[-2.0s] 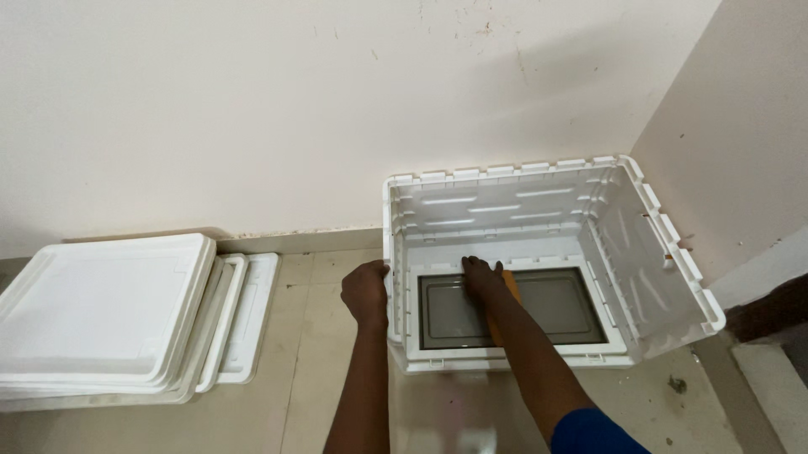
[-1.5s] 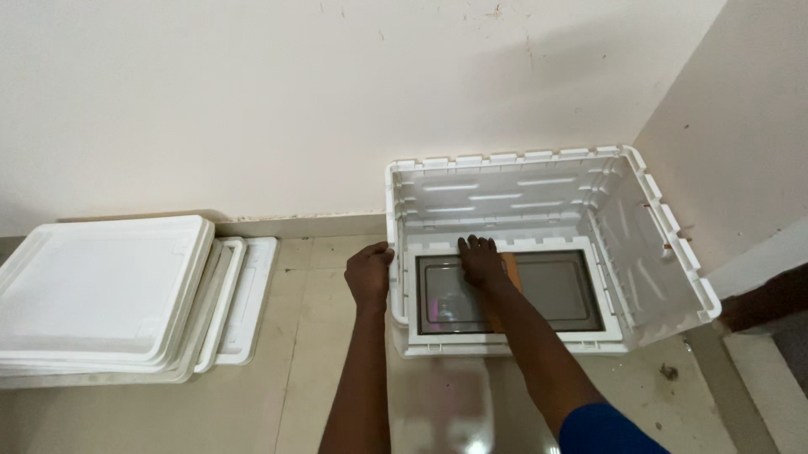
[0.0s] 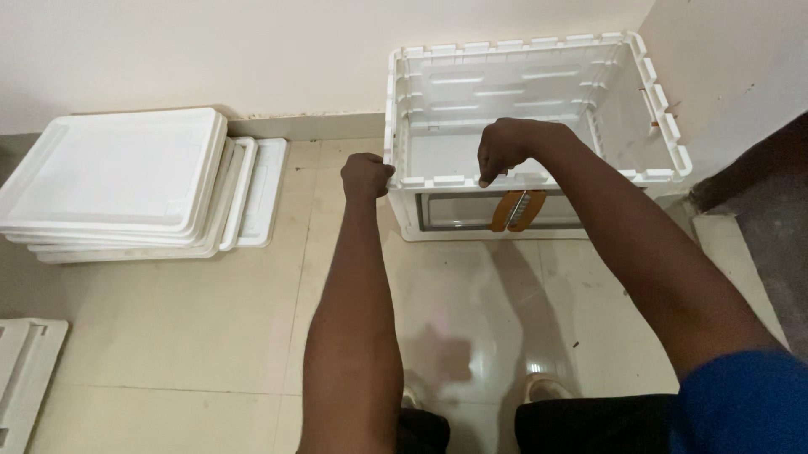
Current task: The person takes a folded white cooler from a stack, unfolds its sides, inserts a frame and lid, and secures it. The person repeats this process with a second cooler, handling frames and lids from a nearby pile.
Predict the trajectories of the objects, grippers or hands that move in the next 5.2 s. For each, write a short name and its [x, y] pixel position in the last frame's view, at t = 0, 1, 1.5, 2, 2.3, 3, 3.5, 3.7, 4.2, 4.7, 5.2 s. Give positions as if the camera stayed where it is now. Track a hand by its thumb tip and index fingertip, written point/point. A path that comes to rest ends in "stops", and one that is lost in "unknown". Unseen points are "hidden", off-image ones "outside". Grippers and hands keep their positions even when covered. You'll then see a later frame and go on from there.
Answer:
left hand: [392, 168]/[388, 168] [394, 156]/[391, 157] [554, 152]/[547, 147] [585, 177]/[604, 165] [581, 179]/[599, 172] [489, 138]/[467, 105] [418, 154]/[407, 150] [416, 153]/[401, 149] [416, 156]/[400, 149] [412, 161]/[402, 139] [421, 128]/[397, 122]
right hand: [484, 186]/[495, 180] [495, 160]/[510, 163] [711, 134]/[715, 119] [712, 179]/[712, 163] [712, 176]/[708, 165] [682, 156]/[686, 171] [677, 158]/[678, 163] [672, 164]/[679, 171] [690, 157]/[689, 150] [678, 162]/[680, 161] [643, 101]/[654, 96]

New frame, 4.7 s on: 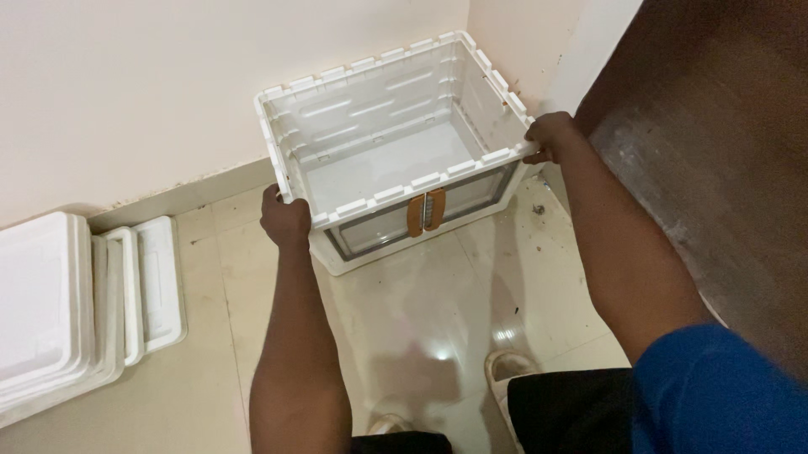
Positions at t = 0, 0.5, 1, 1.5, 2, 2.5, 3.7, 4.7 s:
white rectangular rim frame: [28, 300] [28, 300] [28, 300] [28, 300] [28, 300] [28, 300] [28, 300] outside
left hand: [295, 203]/[278, 185] [289, 171]/[264, 172] [180, 185]/[205, 184] [121, 243]/[130, 233] [177, 243]/[175, 243] [74, 315]/[82, 303] outside outside/[1, 419]
right hand: [524, 134]/[527, 132] [475, 93]/[483, 87] [297, 101]/[306, 100] [186, 177]/[196, 167] [150, 188]/[168, 189] [75, 232]/[103, 233] [46, 364]/[37, 330] [60, 338]/[67, 314]

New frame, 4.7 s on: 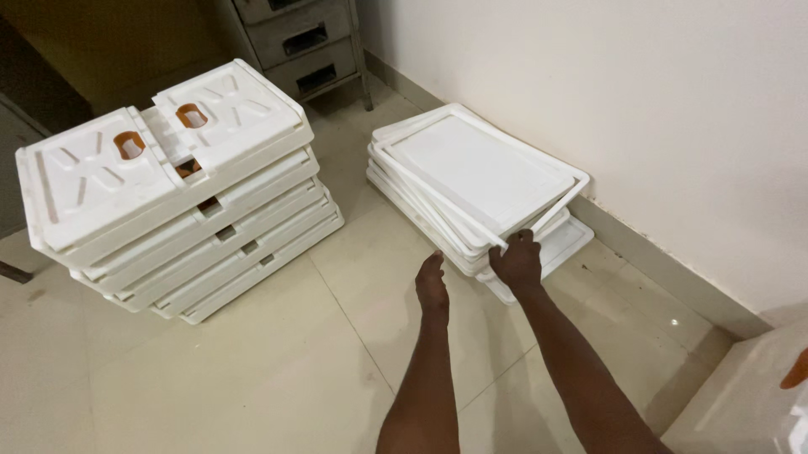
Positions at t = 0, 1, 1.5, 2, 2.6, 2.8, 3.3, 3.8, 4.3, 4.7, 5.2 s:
white rectangular rim frame: [480, 174] [493, 194] [553, 205] [669, 234] outside outside outside outside outside outside outside
left hand: [437, 255]/[438, 252] [449, 257]/[446, 254] [444, 260]/[426, 276] [476, 270]/[482, 266] [641, 304]/[651, 299] [699, 346]/[706, 337] outside outside outside outside outside
right hand: [494, 249]/[511, 241] [558, 246]/[555, 252] [670, 267]/[666, 263] outside outside outside outside outside outside outside outside

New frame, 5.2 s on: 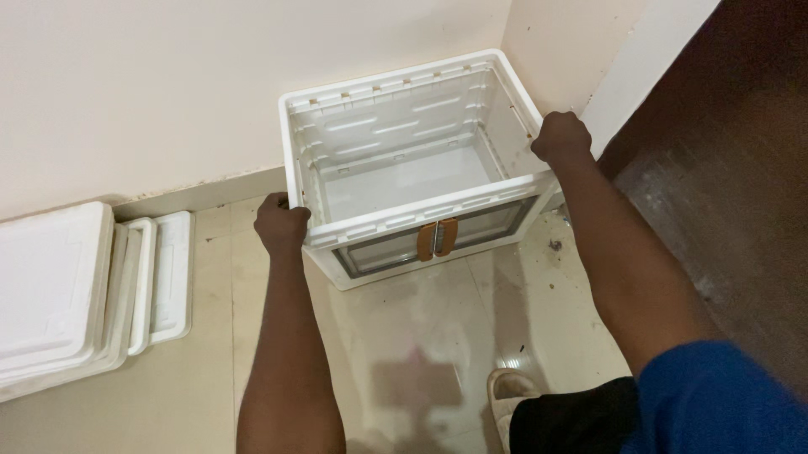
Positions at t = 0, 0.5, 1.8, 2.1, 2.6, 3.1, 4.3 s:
left hand: [302, 214]/[291, 200] [305, 208]/[290, 197] [300, 211]/[285, 196] [304, 206]/[285, 196] [287, 202]/[278, 194] [295, 205]/[280, 190] [302, 204]/[290, 185]
right hand: [538, 148]/[550, 135] [510, 126]/[508, 112] [503, 125]/[512, 105] [465, 127]/[459, 102] [424, 126]/[431, 85] [411, 123]/[423, 85] [498, 115]/[514, 75]

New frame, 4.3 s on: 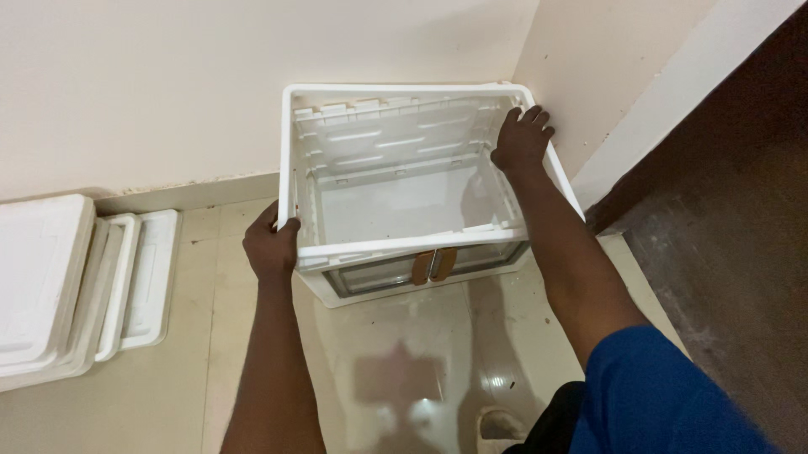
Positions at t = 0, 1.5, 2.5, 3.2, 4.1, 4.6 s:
left hand: [295, 222]/[283, 201] [305, 226]/[288, 214] [300, 228]/[277, 198] [300, 231]/[282, 197] [309, 232]/[284, 196] [253, 223]/[209, 210]
right hand: [503, 149]/[523, 112] [531, 143]/[529, 132] [527, 145]/[524, 120] [529, 152]/[525, 124] [520, 160]/[529, 123] [389, 151]/[404, 112]

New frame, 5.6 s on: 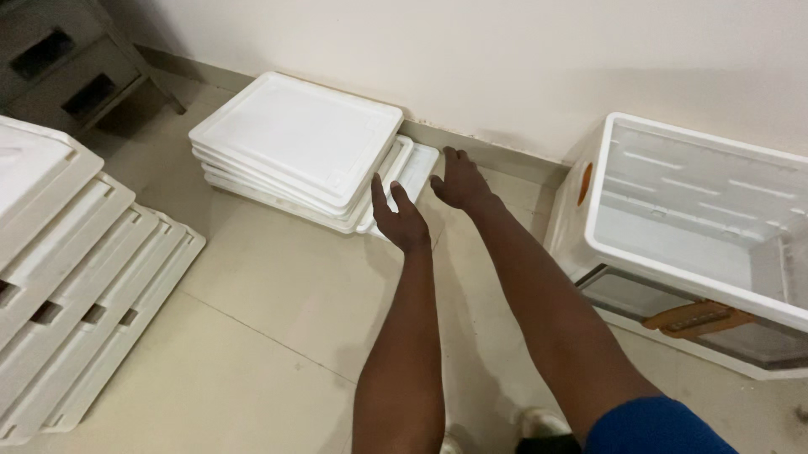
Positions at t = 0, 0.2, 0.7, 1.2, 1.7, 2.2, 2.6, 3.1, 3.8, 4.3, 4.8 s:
white plastic lid: [298, 136] [298, 136] [298, 136] [298, 136] [328, 129] [331, 128] [328, 110] [271, 110] [393, 96] [558, 78] [718, 122]
white rectangular rim frame: hidden hidden hidden hidden [319, 149] [329, 163] [339, 156] [329, 179] [327, 187] stops
left hand: [393, 185]/[376, 176] [359, 190]/[341, 179] [293, 211]/[283, 202] [278, 218]/[270, 211] [281, 219]/[277, 214] [300, 213]/[296, 206] [309, 206]/[306, 200] [301, 208]/[305, 212] [363, 183]/[358, 183] [507, 167]/[498, 157] [646, 191]/[634, 179]
right hand: [432, 180]/[450, 147] [409, 184]/[424, 158] [349, 201]/[367, 195] [337, 187]/[348, 195] [355, 176]/[363, 174] [379, 162]/[383, 147] [378, 162]/[384, 142] [367, 139]/[367, 124] [526, 92]/[519, 81] [634, 143]/[616, 126] outside

